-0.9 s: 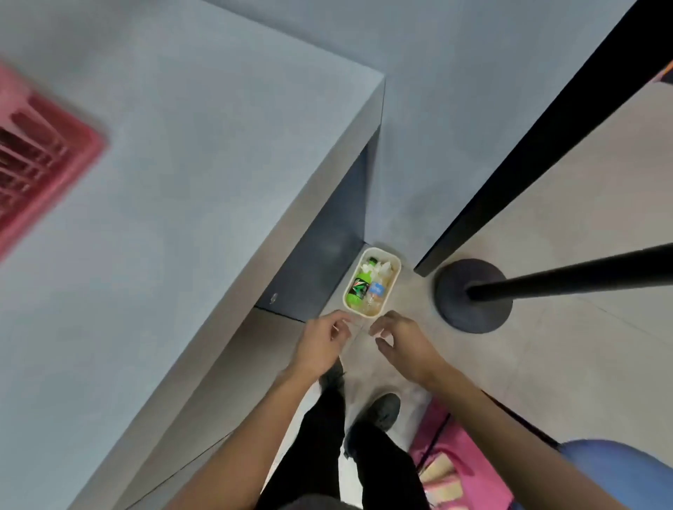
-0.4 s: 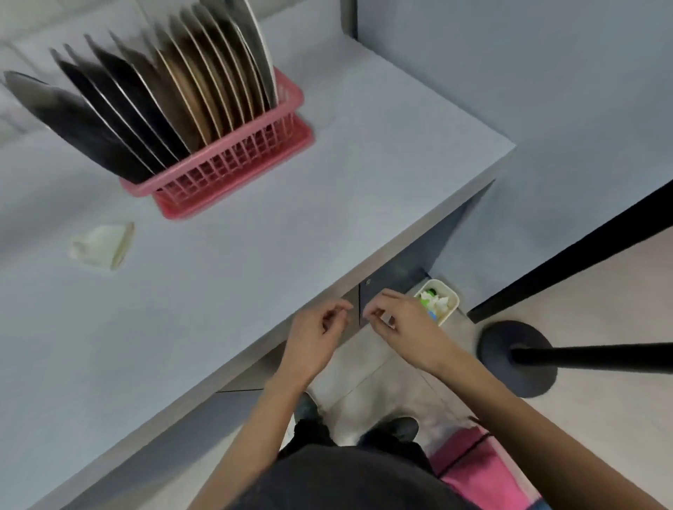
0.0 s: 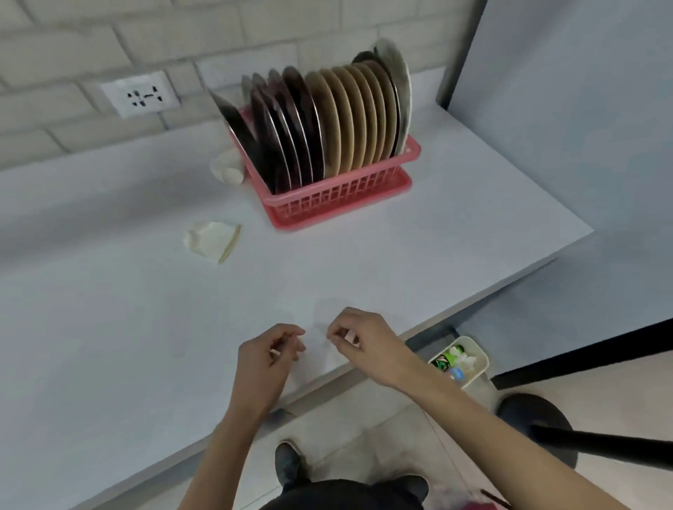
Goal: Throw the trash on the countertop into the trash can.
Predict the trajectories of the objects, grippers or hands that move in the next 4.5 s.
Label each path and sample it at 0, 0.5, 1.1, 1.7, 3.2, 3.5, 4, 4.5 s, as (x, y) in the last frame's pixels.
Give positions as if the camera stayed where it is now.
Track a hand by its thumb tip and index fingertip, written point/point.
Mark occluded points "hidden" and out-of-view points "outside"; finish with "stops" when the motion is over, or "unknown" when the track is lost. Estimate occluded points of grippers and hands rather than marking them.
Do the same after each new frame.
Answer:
flattened white paper cup: (213, 241) (213, 241) (218, 240) (251, 265) (287, 270) (336, 306) (500, 417) (537, 417)
crushed white paper cup: (228, 166) (228, 166) (228, 166) (228, 166) (209, 226) (265, 272) (446, 353) (498, 377)
left hand: (289, 341)/(305, 338) (181, 338)/(197, 333) (201, 236)/(194, 216) (233, 255)/(231, 245) (225, 250)/(206, 208) (273, 298)/(265, 247) (440, 385)/(450, 327) (498, 400)/(499, 362)
right hand: (333, 338)/(328, 343) (236, 314)/(231, 322) (258, 277)/(252, 279) (253, 253)/(253, 246) (293, 259)/(289, 248) (341, 296)/(340, 289) (514, 416)/(519, 407) (556, 423)/(551, 421)

